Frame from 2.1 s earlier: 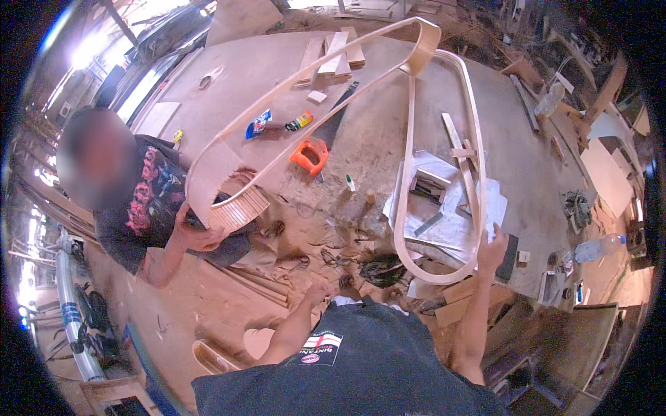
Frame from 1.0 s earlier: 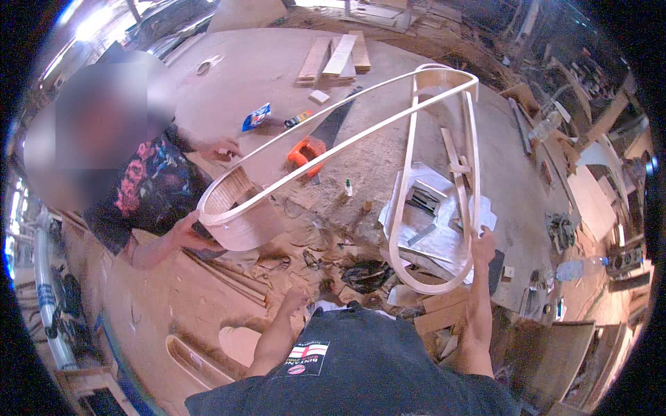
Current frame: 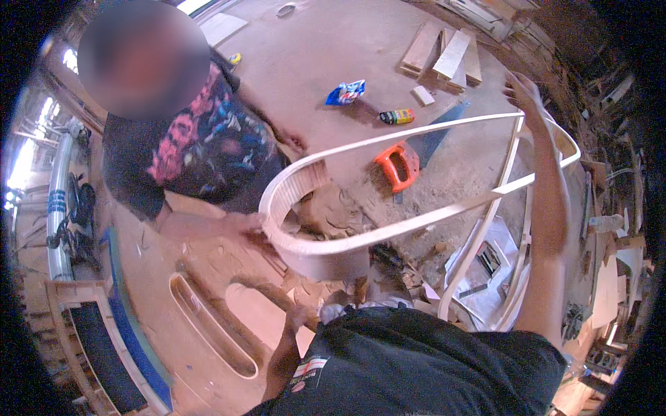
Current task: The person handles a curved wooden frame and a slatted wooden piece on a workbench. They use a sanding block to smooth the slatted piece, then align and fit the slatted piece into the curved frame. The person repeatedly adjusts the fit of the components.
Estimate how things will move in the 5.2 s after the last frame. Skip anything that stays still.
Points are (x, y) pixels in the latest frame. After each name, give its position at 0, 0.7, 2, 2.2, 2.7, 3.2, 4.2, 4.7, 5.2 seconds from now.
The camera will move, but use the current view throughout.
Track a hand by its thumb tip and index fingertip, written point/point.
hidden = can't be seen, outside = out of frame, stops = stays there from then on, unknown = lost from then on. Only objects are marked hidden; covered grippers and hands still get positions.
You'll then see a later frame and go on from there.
slatted wooden strip: (453, 54) (447, 53) (516, 59) (547, 70) (592, 190) (246, 372) outside outside outside
left hand: (306, 305)/(307, 305) (300, 341)/(301, 340) (308, 333)/(309, 331) (313, 327)/(315, 327) (338, 319)/(339, 314) outside outside outside outside
right hand: (506, 71)/(504, 73) (441, 71)/(439, 77) (543, 26)/(551, 28) (580, 43)/(583, 40) (539, 239)/(544, 176) outside/(177, 398) outside outside outside

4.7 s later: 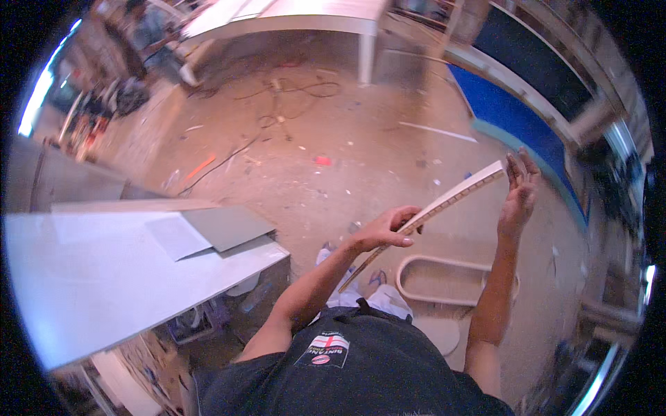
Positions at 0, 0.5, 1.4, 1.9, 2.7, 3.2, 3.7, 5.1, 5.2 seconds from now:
slatted wooden strip: (416, 220) (288, 85) (144, 97) (116, 106) (86, 138) (77, 148) (72, 162) (62, 192) (62, 193)
left hand: (410, 247)/(426, 214) (285, 103)/(279, 71) (152, 99)/(141, 101) (124, 107)/(122, 108) (89, 134)/(85, 144) (76, 144)/(76, 149) (65, 158)/(65, 162) (55, 200)/(58, 207) (55, 202)/(57, 207)
right hand: (529, 181)/(520, 159) (292, 61)/(295, 55) (144, 92)/(143, 100) (107, 88)/(106, 91) (89, 138)/(89, 141) (81, 146)/(82, 149) (90, 149)/(92, 151) (68, 175)/(67, 180) (68, 176)/(66, 182)

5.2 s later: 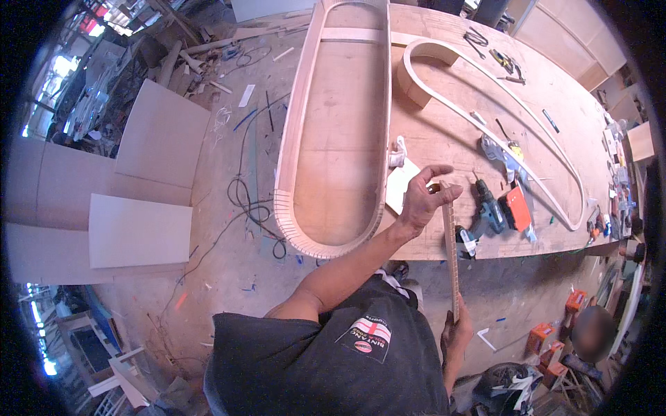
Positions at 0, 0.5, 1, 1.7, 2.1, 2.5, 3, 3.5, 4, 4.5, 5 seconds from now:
slatted wooden strip: (452, 250) (466, 224) (483, 195) (480, 240) (476, 260) (490, 229) (491, 211) (488, 185) (466, 164) (520, 247) (551, 287)
left hand: (459, 191)/(452, 171) (484, 192)/(467, 168) (490, 253)/(483, 232) (490, 165)/(487, 163) (479, 190)/(474, 185) (501, 259)/(484, 233) (509, 227)/(489, 205) (494, 141)/(474, 128) (471, 133)/(460, 125) (526, 233)/(520, 233) (568, 248)/(564, 252)
right hand: (452, 317)/(460, 295) (458, 295)/(466, 276) (477, 274)/(486, 253) (470, 310)/(482, 287) (463, 324)/(472, 310) (479, 288)/(488, 274) (477, 292)/(484, 281) (483, 346)/(487, 341) (495, 286)/(522, 273) (508, 325)/(514, 317) (525, 347)/(529, 343)

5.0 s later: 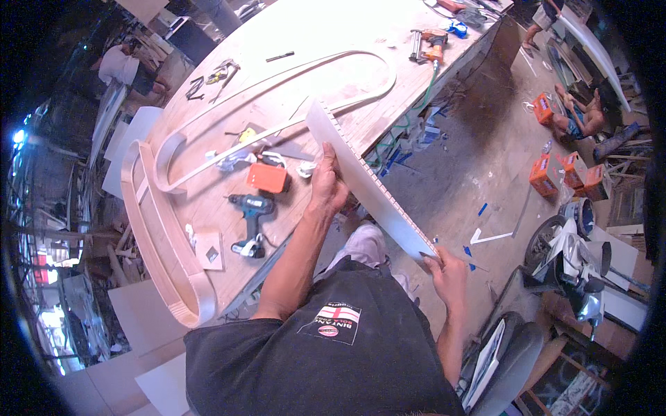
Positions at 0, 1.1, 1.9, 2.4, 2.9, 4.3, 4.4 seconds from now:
slatted wooden strip: (369, 187) (379, 88) (369, 27) (376, 33) stops
blue and white glue pouch: (457, 28) (457, 28) (457, 28) (457, 28) (457, 28) (421, 12) (421, 13)
left hand: (323, 145)/(345, 143) (336, 109)/(331, 102) (333, 38)/(330, 39) (339, 51)/(334, 55) (330, 54)/(326, 58) (412, 10)/(395, 17) (410, 11)/(394, 21)
right hand: (426, 262)/(431, 251) (438, 73)/(417, 55) (427, 14)/(405, 0) (418, 23)/(399, 11) (450, 28)/(449, 21) (416, 6)/(410, 10) (414, 7)/(409, 10)

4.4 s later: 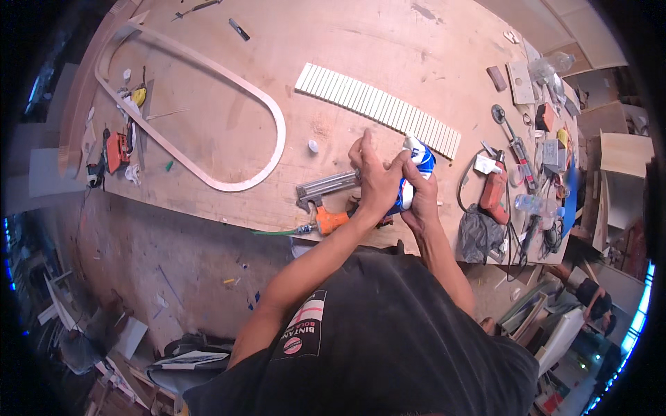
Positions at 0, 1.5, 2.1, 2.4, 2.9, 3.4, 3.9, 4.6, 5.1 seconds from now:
blue and white glue pouch: (414, 172) (419, 116) (467, 154) (483, 153) (505, 163) (489, 110) (469, 98) stops
left hand: (399, 154)/(368, 133) (261, 269)/(264, 269) (264, 266)/(265, 267) (257, 259)/(259, 261) (252, 256)/(253, 259) (253, 250)/(253, 253) (268, 260)/(266, 262) (201, 238)/(207, 250) (155, 151)/(145, 151)
right hand: (408, 160)/(405, 150) (402, 105)/(417, 100) (460, 144)/(469, 139) (485, 138)/(487, 136) (524, 165)/(512, 151) (494, 102)/(481, 101) (470, 84)/(467, 84) (498, 114)/(500, 118) (450, 135)/(447, 139)

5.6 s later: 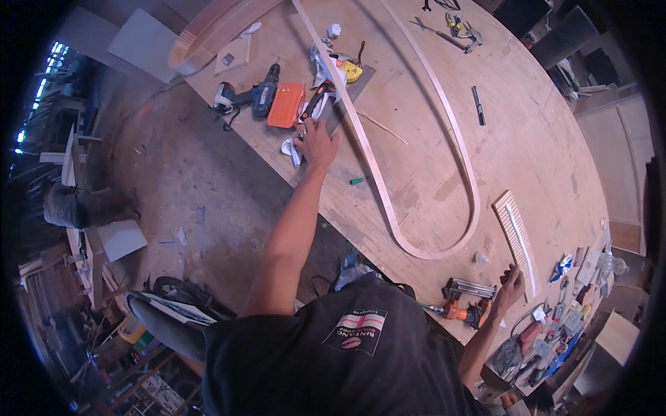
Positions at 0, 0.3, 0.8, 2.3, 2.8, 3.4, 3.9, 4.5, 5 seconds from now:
small blue spreader card: (227, 59) (227, 59) (227, 59) hidden hidden hidden hidden (405, 152) (458, 265)
left hand: (332, 135)/(319, 120) (336, 130)/(323, 119) (329, 127)/(311, 119) (234, 80)/(225, 60) (228, 79)/(226, 64) (227, 81)/(220, 62) (224, 80)/(218, 64) (404, 140)/(420, 141) (476, 253)/(475, 249)
right hand: (519, 266)/(510, 266) (518, 257)/(509, 258) (517, 274)/(513, 272) (505, 311)/(503, 320) (508, 292)/(506, 302) (512, 287)/(511, 298) (511, 282)/(510, 290) (447, 180)/(457, 158) (466, 275)/(468, 268)

